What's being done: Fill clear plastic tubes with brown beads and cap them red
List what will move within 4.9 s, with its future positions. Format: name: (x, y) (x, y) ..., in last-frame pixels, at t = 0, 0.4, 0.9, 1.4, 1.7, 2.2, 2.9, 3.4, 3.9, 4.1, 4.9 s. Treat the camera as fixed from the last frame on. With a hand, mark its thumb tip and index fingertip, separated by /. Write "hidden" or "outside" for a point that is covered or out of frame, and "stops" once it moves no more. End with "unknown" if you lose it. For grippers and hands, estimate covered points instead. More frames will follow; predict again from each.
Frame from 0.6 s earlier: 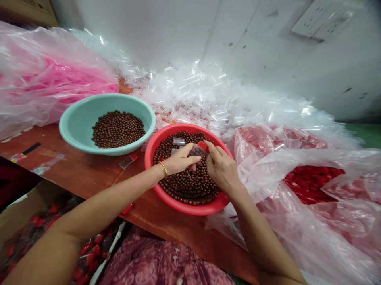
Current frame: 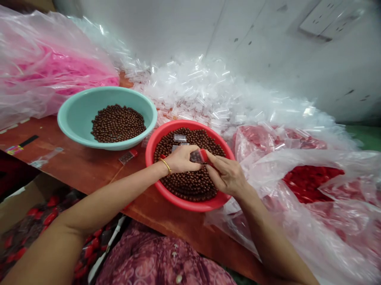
clear plastic tube: (196, 157) (199, 167) (199, 167) hidden hidden hidden hidden hidden hidden hidden hidden
red cap: (204, 156) (206, 167) (206, 166) hidden hidden hidden hidden hidden hidden hidden hidden
clear plastic tube: hidden (185, 148) (185, 148) (185, 148) (185, 148) (183, 162) (195, 156) (205, 152) (201, 144) (200, 149) (199, 144)
red cap: hidden hidden hidden hidden hidden (217, 151) (221, 146) (228, 144) (222, 146) (224, 144) (220, 138)
left hand: (201, 166)/(197, 162) (198, 176)/(196, 172) (200, 173)/(197, 168) (73, 207)/(74, 208) (136, 166)/(136, 164) (182, 156)/(185, 156) (187, 162)/(186, 163) (205, 160)/(206, 155) (207, 156)/(205, 147) (203, 159)/(202, 154) (199, 154)/(202, 148)
right hand: (209, 165)/(200, 151) (214, 136)/(197, 131) (218, 134)/(190, 134) (186, 150)/(189, 146) (177, 164)/(180, 162) (213, 156)/(210, 159) (217, 151)/(214, 157) (224, 149)/(221, 153) (219, 152)/(217, 155) (222, 152)/(218, 151) (214, 142)/(212, 147)

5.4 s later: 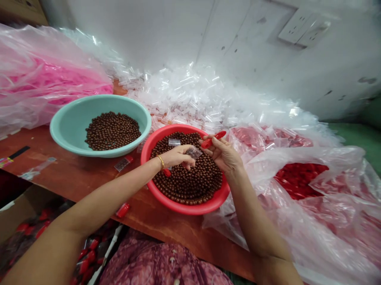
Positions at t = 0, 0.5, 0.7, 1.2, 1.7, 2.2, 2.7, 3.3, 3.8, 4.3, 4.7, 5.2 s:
clear plastic tube: (194, 152) (192, 147) (191, 147) (190, 151) (188, 152) (194, 163) (189, 165) hidden hidden hidden hidden hidden
red cap: (207, 143) (199, 146) (199, 146) (197, 148) (194, 151) (202, 163) (196, 165) (49, 230) hidden hidden hidden hidden
clear plastic tube: hidden hidden hidden hidden hidden hidden hidden hidden (175, 156) (177, 157) (182, 143) (192, 154)
red cap: hidden hidden hidden hidden hidden hidden hidden (167, 171) (164, 168) (204, 156) (203, 155) (209, 150)
left hand: (195, 163)/(196, 157) (196, 157)/(196, 152) (196, 157)/(196, 152) (196, 159)/(195, 155) (193, 162)/(194, 158) (193, 172)/(190, 171) (188, 170)/(187, 169) (63, 221)/(69, 218) (168, 152)/(168, 152) (180, 159)/(166, 160) (180, 151)/(174, 150) (188, 159)/(187, 156)
right hand: (212, 137)/(209, 137) (202, 145)/(204, 143) (201, 152)/(200, 145) (200, 152)/(193, 143) (196, 159)/(192, 144) (212, 134)/(191, 132) (208, 136)/(182, 139) (174, 165)/(170, 165) (165, 170)/(167, 170) (203, 162)/(201, 163) (203, 162)/(201, 162) (207, 157)/(204, 156)

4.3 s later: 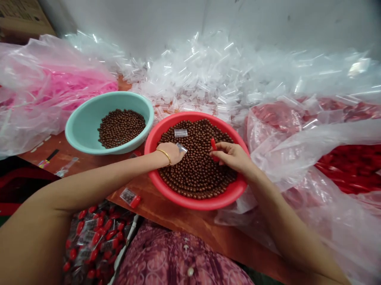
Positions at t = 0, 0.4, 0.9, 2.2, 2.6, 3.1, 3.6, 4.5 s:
clear plastic tube: (182, 149) (186, 133) (201, 144) (182, 159) (181, 159) (176, 161) (162, 159) (160, 166)
red cap: (213, 145) (212, 144) (218, 138) (204, 146) (203, 149) (201, 141) (187, 149) (182, 157)
left hand: (186, 151)/(173, 152) (185, 142)/(180, 141) (196, 149)/(196, 147) (195, 164)/(194, 160) (192, 166)/(190, 163) (191, 165)/(189, 163) (182, 162)/(183, 162) (183, 174)/(185, 166)
right hand: (211, 153)/(210, 154) (212, 152)/(209, 152) (215, 147)/(213, 145) (195, 159)/(193, 151) (191, 159)/(197, 159) (199, 140)/(195, 138) (191, 157)/(183, 148) (186, 175)/(177, 157)

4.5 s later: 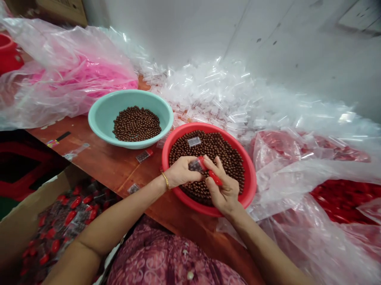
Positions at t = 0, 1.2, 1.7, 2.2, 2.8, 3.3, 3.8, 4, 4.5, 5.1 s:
clear plastic tube: (195, 165) hidden hidden (107, 161) stops
red cap: (202, 162) hidden hidden hidden hidden hidden hidden hidden hidden (117, 161)
handful of red caps: hidden (329, 197) (331, 193) (334, 187) (225, 168) (220, 176) stops
handful of clear plastic tubes: hidden hidden hidden hidden hidden (219, 118) (218, 118) (218, 114) (198, 150) (202, 145)
right hand: (208, 179)/(203, 161) (325, 199)/(323, 194) unknown

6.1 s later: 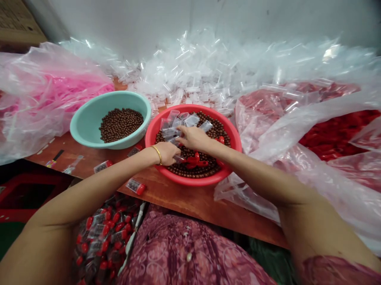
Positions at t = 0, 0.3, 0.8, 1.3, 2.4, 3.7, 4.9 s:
clear plastic tube: (178, 158) (182, 155) (190, 148) (198, 140) (191, 144) hidden hidden
red cap: hidden (184, 161) (205, 136) (237, 130) (195, 141) hidden hidden
red cap: hidden hidden hidden hidden hidden (192, 160) (213, 129)
left hand: (173, 161)/(175, 159) (170, 157)/(172, 157) (192, 159)/(193, 159) (204, 149)/(204, 141) (195, 155)/(193, 152) (142, 154)/(142, 149) (196, 158)/(196, 156)
right hand: (178, 142)/(180, 138) (193, 161)/(192, 161) (207, 143)/(203, 143) (220, 132)/(223, 133) (201, 148)/(197, 148) (198, 162)/(199, 162) (208, 134)/(208, 130)

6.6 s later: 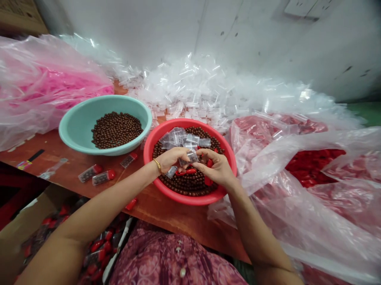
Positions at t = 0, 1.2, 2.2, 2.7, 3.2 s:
red cap: (209, 163) (199, 148) (194, 154) (194, 156) (197, 161)
left hand: (189, 161)/(190, 162) (197, 163)/(196, 160) (192, 168)/(194, 163) stops
right hand: (194, 164)/(195, 156) (204, 155)/(199, 147) (197, 163)/(193, 149) (196, 167)/(192, 153) (200, 171)/(194, 154)

